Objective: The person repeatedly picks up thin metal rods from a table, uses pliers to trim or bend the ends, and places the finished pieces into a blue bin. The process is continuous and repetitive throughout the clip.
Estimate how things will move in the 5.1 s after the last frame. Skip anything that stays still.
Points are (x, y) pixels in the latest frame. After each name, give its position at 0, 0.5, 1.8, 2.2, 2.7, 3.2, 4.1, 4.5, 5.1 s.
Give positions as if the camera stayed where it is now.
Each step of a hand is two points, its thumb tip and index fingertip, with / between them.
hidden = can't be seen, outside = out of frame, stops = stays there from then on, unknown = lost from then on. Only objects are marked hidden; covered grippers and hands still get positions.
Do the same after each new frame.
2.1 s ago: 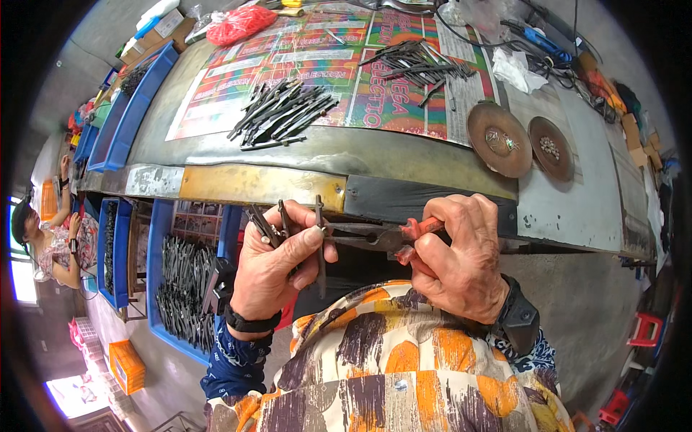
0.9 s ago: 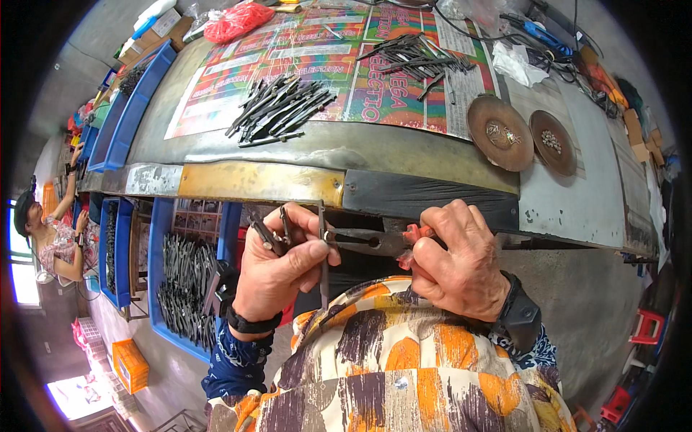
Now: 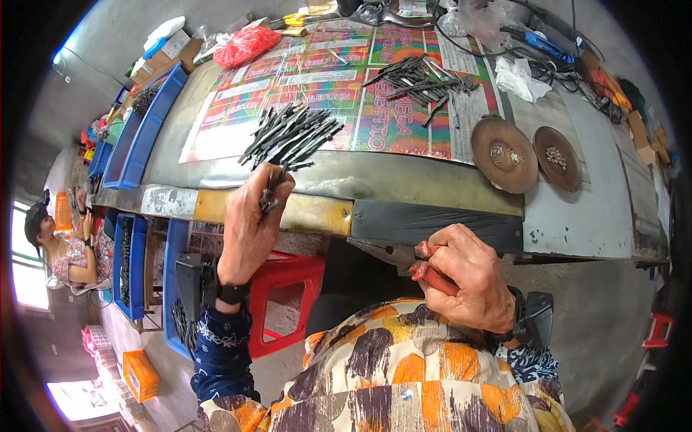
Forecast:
red-handled pliers: (400, 256) (403, 249) (393, 257) (393, 260) (393, 290) (392, 265) (399, 263) (391, 268) (401, 277)
bunch of thin dark rods: (270, 192) (305, 153) (280, 248) (282, 253) (293, 321) (281, 261) (284, 263) (286, 261) (306, 290)
left hand: (289, 186)/(283, 181) (311, 148)/(313, 135) (315, 247)/(320, 239) (318, 253)/(324, 245) (336, 283)/(327, 279) (316, 257)/(316, 253) (322, 257)/(325, 254) (319, 259)/(322, 251) (348, 285)/(336, 272)
right hand: (427, 279)/(432, 264) (421, 269)/(436, 257) (426, 280)/(430, 266) (429, 278)/(433, 269) (424, 317)/(410, 296) (421, 284)/(424, 272) (426, 287)/(430, 271) (422, 289)/(424, 275) (428, 295)/(429, 283)

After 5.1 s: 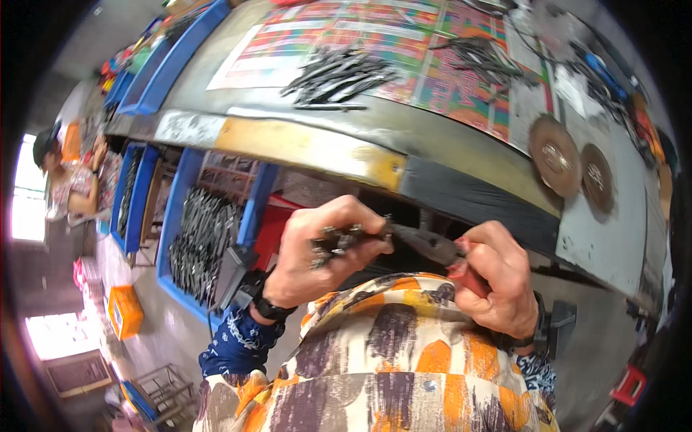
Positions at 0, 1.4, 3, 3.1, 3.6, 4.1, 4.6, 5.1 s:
red-handled pliers: (439, 248) (438, 228) (464, 221) (462, 221) (445, 234) (446, 237) (442, 259) (441, 242)
bunch of thin dark rods: hidden hidden (371, 138) (381, 172) (381, 223) (382, 230) (386, 233) (380, 230)
left hand: (385, 245)/(376, 227) (222, 196)/(220, 180) (370, 146)/(371, 138) (379, 168)/(380, 160) (372, 205)/(377, 196) (381, 209)/(382, 205) (388, 237)/(382, 226) (373, 212)/(374, 208)
right hand: (461, 274)/(468, 261) (457, 251)/(471, 246) (481, 249)/(493, 240) (479, 252)/(493, 240) (474, 260)/(485, 249) (466, 250)/(481, 253) (463, 285)/(463, 267) (462, 272)/(472, 253)

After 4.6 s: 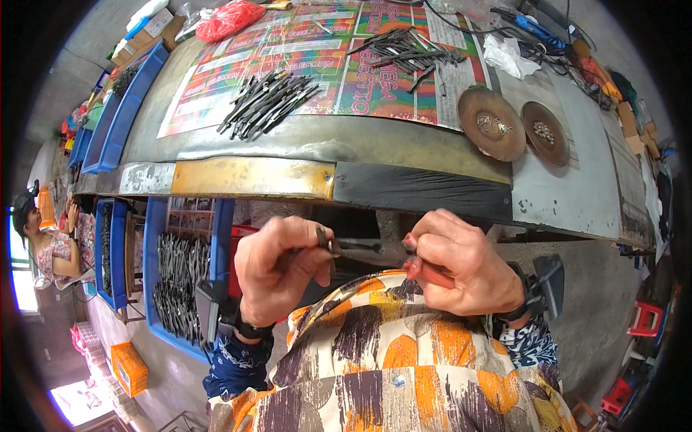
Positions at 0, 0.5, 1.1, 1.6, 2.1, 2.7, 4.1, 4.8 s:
red-handled pliers: (391, 253) (387, 237) (390, 249) (395, 242) (402, 225) (399, 220) (389, 232) (390, 236)
bunch of thin dark rods: (323, 241) (318, 239) (323, 253) (306, 191) (284, 103) hidden (293, 213) (280, 216)
left hand: (327, 244)/(318, 235) (306, 224)/(308, 220) (325, 252)/(319, 238) (300, 200)/(300, 189) (291, 110)/(289, 96) (303, 116)/(301, 109) (315, 218)/(319, 209) (306, 217)/(309, 209)
right hand: (419, 273)/(414, 256) (415, 261)/(419, 241) (416, 267)/(420, 256) (421, 274)/(421, 255) (427, 246)/(437, 233) (422, 241)/(431, 224) (418, 247)/(427, 240) (418, 261)/(422, 241)

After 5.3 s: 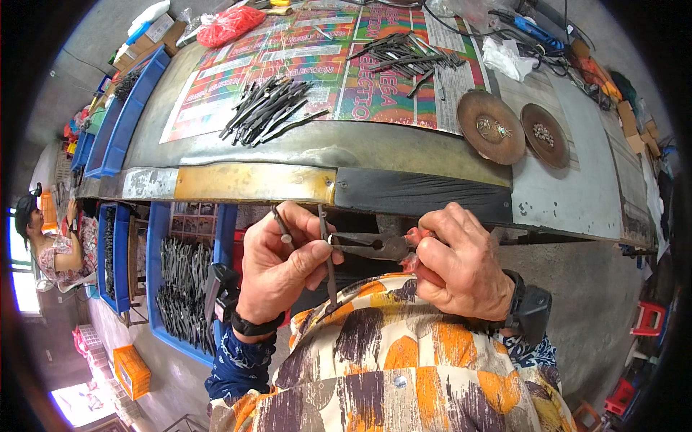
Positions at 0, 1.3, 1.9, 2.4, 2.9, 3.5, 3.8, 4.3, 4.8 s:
red-handled pliers: (391, 247) (389, 258) (398, 242) (407, 232) (397, 233) (407, 225) (403, 221) (390, 234) (390, 238)
bunch of thin dark rods: (287, 237) (291, 252) (275, 158) (293, 126) (299, 123) (280, 142) (284, 196) (273, 222) (277, 226)
left hand: (323, 240)/(320, 231) (329, 255)/(322, 243) (287, 163)/(291, 151) (299, 126)/(298, 121) (293, 130)/(294, 120) (307, 133)/(311, 129) (322, 188)/(338, 180) (314, 220)/(322, 211) (313, 221)/(322, 217)
right hand: (423, 266)/(421, 251) (415, 275)/(417, 261) (421, 261)/(429, 248) (431, 250)/(439, 238) (423, 254)/(434, 241) (432, 245)/(438, 230) (431, 243)/(434, 228) (417, 259)/(420, 237) (422, 261)/(426, 245)

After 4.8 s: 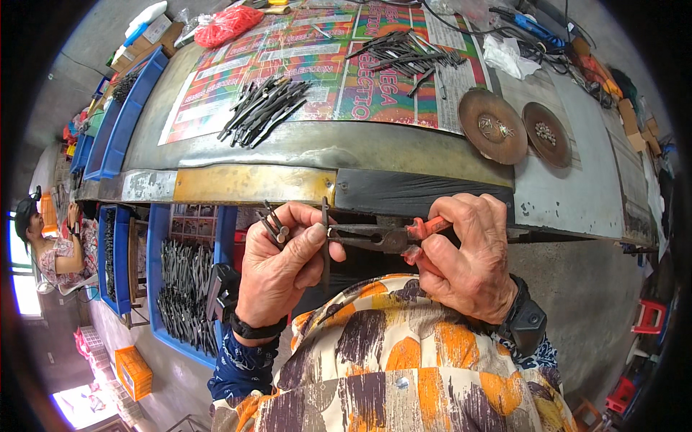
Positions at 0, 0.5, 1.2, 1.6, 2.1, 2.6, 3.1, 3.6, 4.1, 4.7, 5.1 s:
red-handled pliers: (391, 240) (395, 264) (386, 244) (389, 257) (392, 245) (399, 234) (393, 244) (401, 231) (394, 232) (392, 241) (388, 265)
bunch of thin dark rods: (277, 229) (285, 298) (269, 238) (277, 270) (289, 236) (262, 114) (286, 112) (282, 142) (272, 219) (277, 229) (276, 285)
left hand: (314, 224)/(322, 220) (327, 253)/(327, 241) (310, 230)/(315, 229) (327, 254)/(320, 239) (305, 213)/(311, 188) (270, 111)/(269, 99) (277, 118)/(281, 101) (293, 139)/(289, 128) (312, 214)/(313, 208) (315, 231)/(319, 225) (329, 254)/(325, 249)
right hand: (424, 262)/(428, 247) (423, 288)/(413, 270) (417, 268)/(422, 251) (414, 276)/(415, 260) (417, 285)/(417, 261) (424, 263)/(427, 245) (419, 265)/(428, 249) (423, 259)/(430, 238) (425, 254)/(426, 235) (418, 254)/(429, 248) (419, 290)/(410, 270)

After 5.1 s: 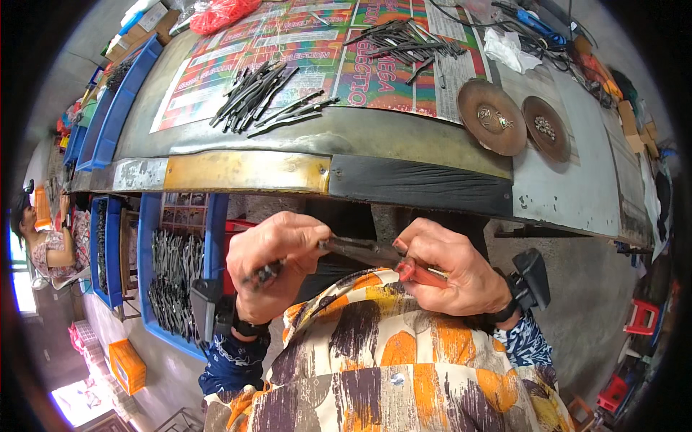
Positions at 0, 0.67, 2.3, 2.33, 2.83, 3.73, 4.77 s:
red-handled pliers: (383, 255) (386, 236) (387, 230) (387, 230) (394, 222) (389, 231) (391, 232)
bunch of thin dark rods: (266, 274) (271, 226) (295, 106) (295, 105) (264, 147) (266, 218) (269, 223)
left hand: (322, 243)/(317, 237) (315, 224)/(317, 218) (292, 110)/(291, 97) (291, 110)/(291, 97) (301, 138)/(297, 127) (310, 220)/(314, 210) (313, 218)/(315, 214)
right hand: (414, 282)/(405, 261) (414, 257)/(422, 244) (416, 250)/(423, 236) (415, 249)/(424, 236) (419, 249)/(424, 232) (427, 256)/(431, 238) (419, 259)/(423, 241)

